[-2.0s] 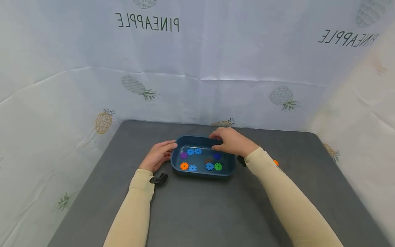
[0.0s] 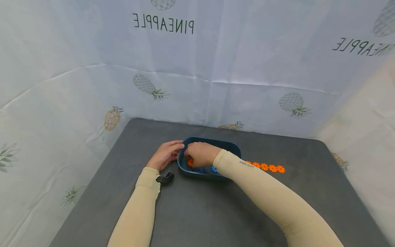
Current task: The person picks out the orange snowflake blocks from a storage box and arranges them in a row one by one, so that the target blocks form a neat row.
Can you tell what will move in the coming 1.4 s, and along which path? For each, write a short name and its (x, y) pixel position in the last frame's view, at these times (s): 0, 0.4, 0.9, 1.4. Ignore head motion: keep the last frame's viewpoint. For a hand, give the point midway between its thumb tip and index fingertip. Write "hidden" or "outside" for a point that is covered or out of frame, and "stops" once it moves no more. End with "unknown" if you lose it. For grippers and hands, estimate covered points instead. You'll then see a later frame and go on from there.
orange snowflake block: (191, 163) (194, 156) (200, 153) (228, 151)
right hand: (188, 165) (191, 160) (198, 157) (227, 154)

